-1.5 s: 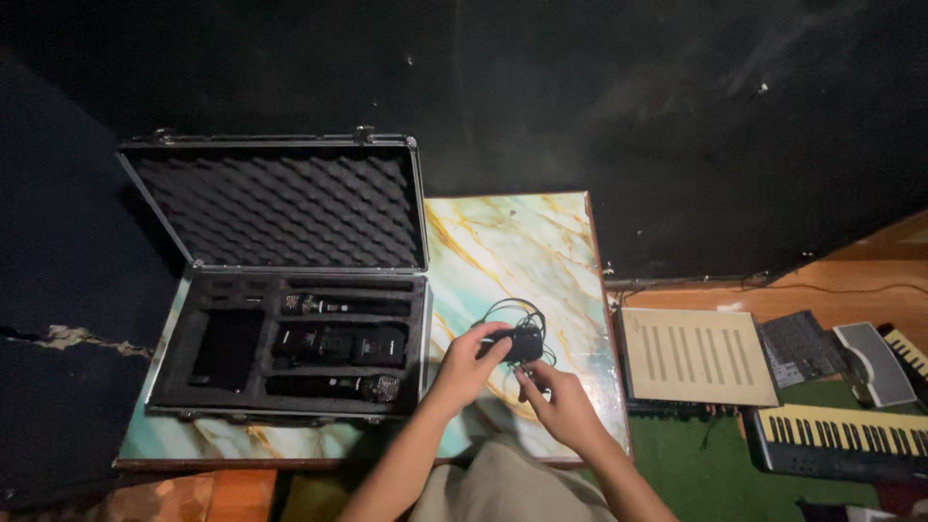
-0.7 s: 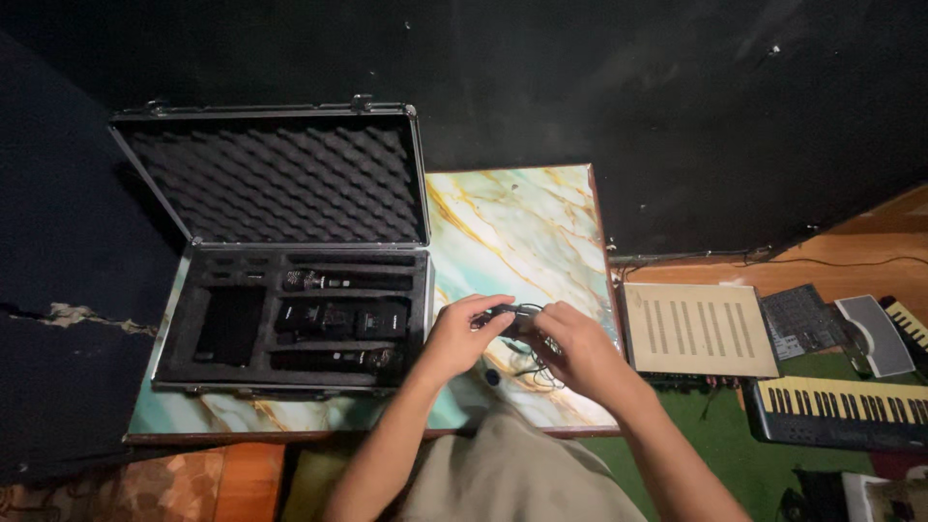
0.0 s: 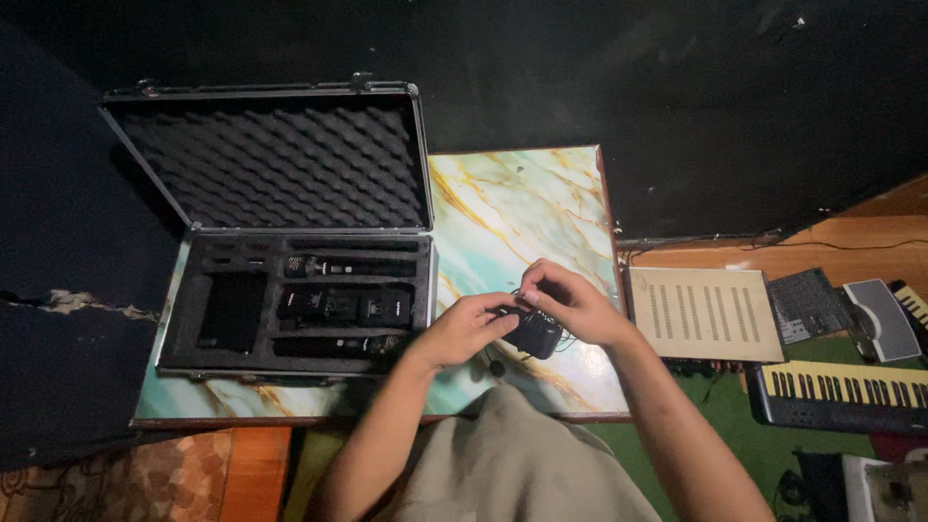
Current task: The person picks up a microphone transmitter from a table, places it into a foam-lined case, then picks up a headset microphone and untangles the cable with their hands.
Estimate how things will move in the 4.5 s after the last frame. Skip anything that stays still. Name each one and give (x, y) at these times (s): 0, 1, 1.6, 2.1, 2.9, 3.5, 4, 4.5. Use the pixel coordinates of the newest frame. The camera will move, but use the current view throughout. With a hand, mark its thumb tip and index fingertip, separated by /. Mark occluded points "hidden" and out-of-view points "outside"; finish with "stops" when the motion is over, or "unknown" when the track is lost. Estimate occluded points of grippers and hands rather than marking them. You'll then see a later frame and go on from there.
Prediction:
black power adapter with wrapped cord: (536, 334) (510, 246) (511, 277) (527, 307) (520, 278) (507, 273) (506, 265) (482, 245)
black headset microphone with cable: (528, 348) (520, 321) (530, 326) (526, 317) (529, 318) (520, 324) (522, 324) (503, 321)
left hand: (515, 324)/(529, 310) (490, 255)/(484, 237) (505, 278)/(504, 258) (506, 293)/(523, 272) (494, 271)/(501, 260) (472, 264)/(482, 253) (469, 260)/(477, 247) (449, 250)/(454, 237)
right hand: (528, 296)/(525, 295) (514, 310)/(498, 293) (528, 299)/(517, 285) (535, 282)/(535, 278) (548, 264)/(526, 258) (551, 274)/(541, 272) (522, 349)/(502, 330) (514, 352)/(493, 346)

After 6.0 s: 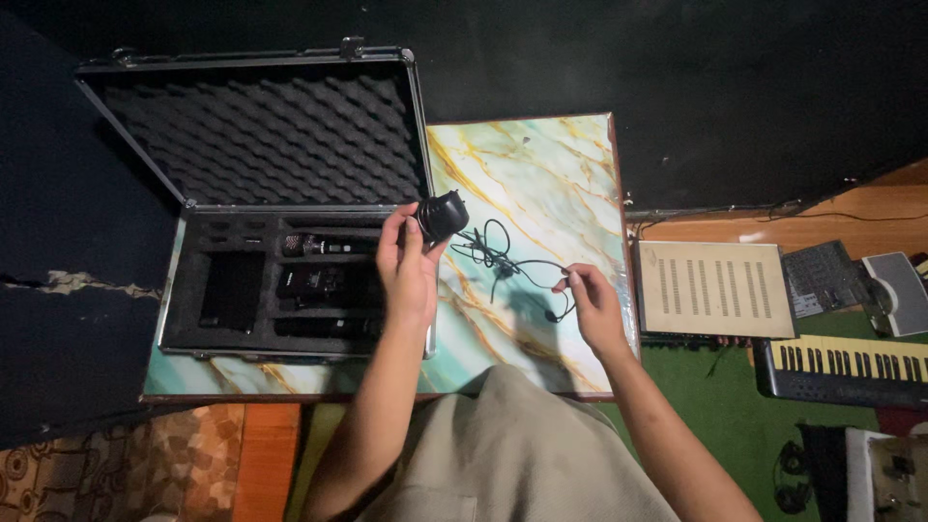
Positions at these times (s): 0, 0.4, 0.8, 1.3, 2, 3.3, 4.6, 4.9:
black headset microphone with cable: (544, 283) (559, 268) (544, 287) (540, 289) (543, 309) (530, 302) (525, 323) (524, 324)
right hand: (572, 277)/(565, 274) (585, 272)/(583, 275) (580, 289)/(581, 284) (572, 284)/(571, 289) (578, 309)/(580, 311) (547, 287)/(541, 296) (538, 295)/(539, 281) (526, 291)/(531, 277)

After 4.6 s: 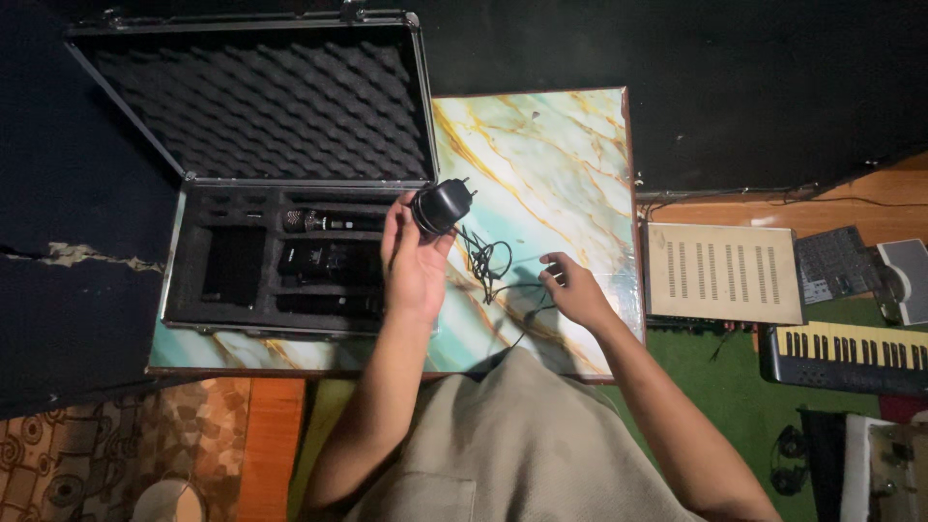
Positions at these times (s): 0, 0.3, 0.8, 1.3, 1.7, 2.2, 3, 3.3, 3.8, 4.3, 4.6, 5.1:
black power adapter with wrapped cord: (442, 206) (452, 208) (481, 217) (466, 210) (461, 206) (410, 196) (398, 198) (432, 205) (455, 210) (461, 216) (461, 220) (481, 225)
left hand: (404, 214)/(413, 197) (416, 216)/(424, 200) (448, 223)/(453, 209) (429, 217)/(435, 200) (426, 216)/(430, 198) (376, 208)/(382, 188) (363, 211)/(371, 191) (393, 212)/(402, 195) (416, 215)/(424, 199) (421, 214)/(433, 199) (423, 219)/(433, 204) (468, 223)/(466, 208)
right hand: (543, 277)/(545, 263) (531, 272)/(536, 258) (501, 284)/(507, 255) (544, 271)/(544, 234) (504, 300)/(502, 292) (550, 267)/(543, 272) (607, 263)/(599, 268) (563, 290)/(559, 285) (513, 278)/(504, 257) (514, 294)/(498, 254) (520, 285)/(515, 241) (539, 259)/(536, 248)

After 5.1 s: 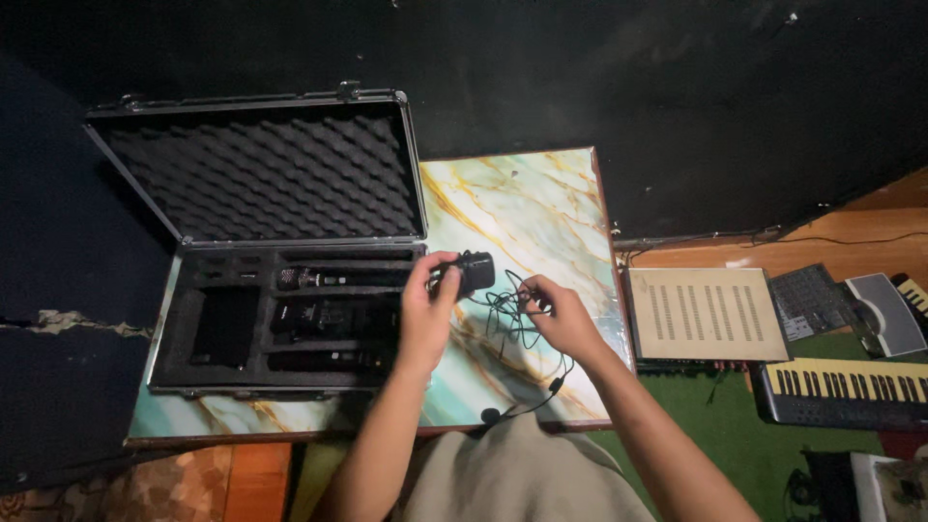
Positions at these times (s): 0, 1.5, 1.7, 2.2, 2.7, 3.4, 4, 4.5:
black power adapter with wrapped cord: (470, 273) (456, 278) (463, 280) (460, 279) (452, 283) (432, 274) (461, 280) (457, 318)
black headset microphone with cable: (531, 357) (510, 347) (507, 345) (506, 345) (505, 349) stops
left hand: (457, 272)/(455, 257) (463, 283)/(453, 262) (462, 283)/(456, 265) (460, 282)/(453, 263) (454, 285)/(445, 267) (423, 276)/(420, 260) (432, 276)/(446, 266) (458, 286)/(458, 289)
right hand: (526, 303)/(523, 293) (544, 305)/(538, 302) (525, 319)/(515, 291) (529, 296)/(525, 308) (580, 272)/(575, 286) (570, 300)/(567, 314) (483, 346)/(477, 310) (513, 298)/(512, 297)

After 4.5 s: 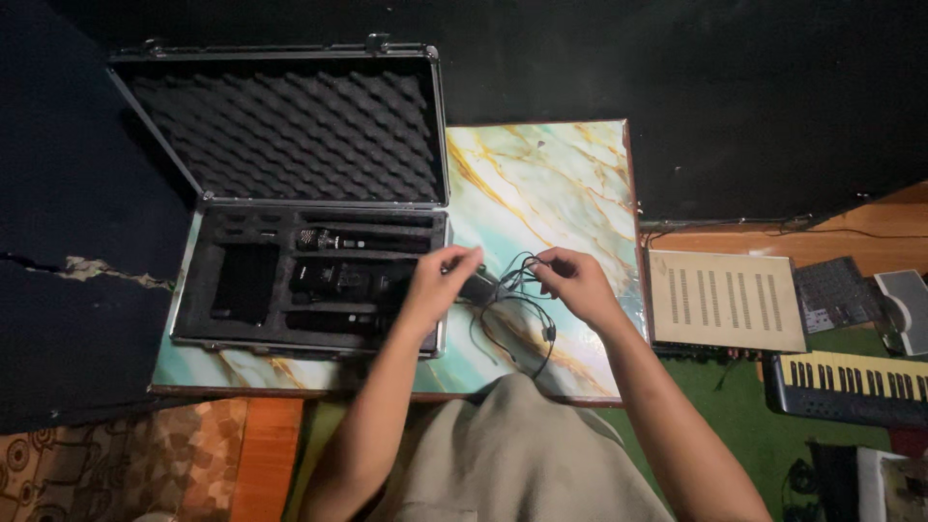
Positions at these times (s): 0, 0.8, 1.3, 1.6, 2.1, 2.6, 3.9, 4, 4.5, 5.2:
black power adapter with wrapped cord: (477, 286) (504, 320) (482, 316) (481, 306) (487, 311) (501, 340) (493, 330) (496, 328) (494, 323) (472, 335)
black headset microphone with cable: (516, 319) (528, 315) (535, 321) stops
left hand: (480, 253)/(479, 257) (523, 294)/(523, 289) (496, 284)/(497, 283) (488, 269)/(487, 270) (496, 275)/(493, 265) (523, 312)/(526, 318) (509, 298)/(510, 299) (511, 296)/(513, 297) (503, 282)/(506, 283) (500, 307)/(504, 304)
right hand: (534, 268)/(533, 268) (541, 295)/(538, 269) (579, 262)/(573, 267) (586, 254)/(579, 259) (571, 263)/(562, 272) (562, 269)/(554, 275) (589, 260)/(598, 254) (583, 258)/(584, 254) (558, 282)/(562, 272) (599, 262)/(583, 271)

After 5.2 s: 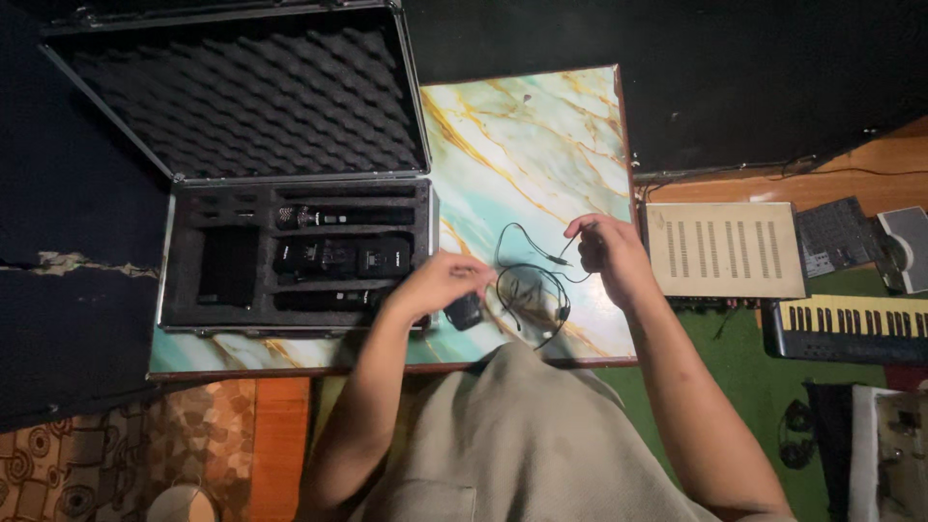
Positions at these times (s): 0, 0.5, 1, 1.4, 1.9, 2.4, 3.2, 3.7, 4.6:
black power adapter with wrapped cord: (463, 309) (463, 335) (454, 332) (462, 313) (456, 305) (455, 292) (466, 293) (439, 284) (464, 302)
black headset microphone with cable: (532, 296) (531, 295) (544, 291) (541, 286) (543, 284) (543, 281) stops
left hand: (490, 279)/(494, 275) (497, 325)/(487, 304) (479, 312)/(472, 308) (485, 290)/(484, 280) (479, 274)/(476, 269) (473, 258)/(470, 252) (488, 261)/(487, 257) (454, 244)/(448, 238) (486, 263)/(493, 250)
right hand: (590, 226)/(574, 236) (649, 187)/(627, 186) (675, 178)/(664, 168) (562, 264)/(567, 231) (552, 235)/(545, 240) (624, 204)/(611, 210) (515, 260)/(522, 243) (556, 248)/(556, 246) (547, 229)/(538, 227)

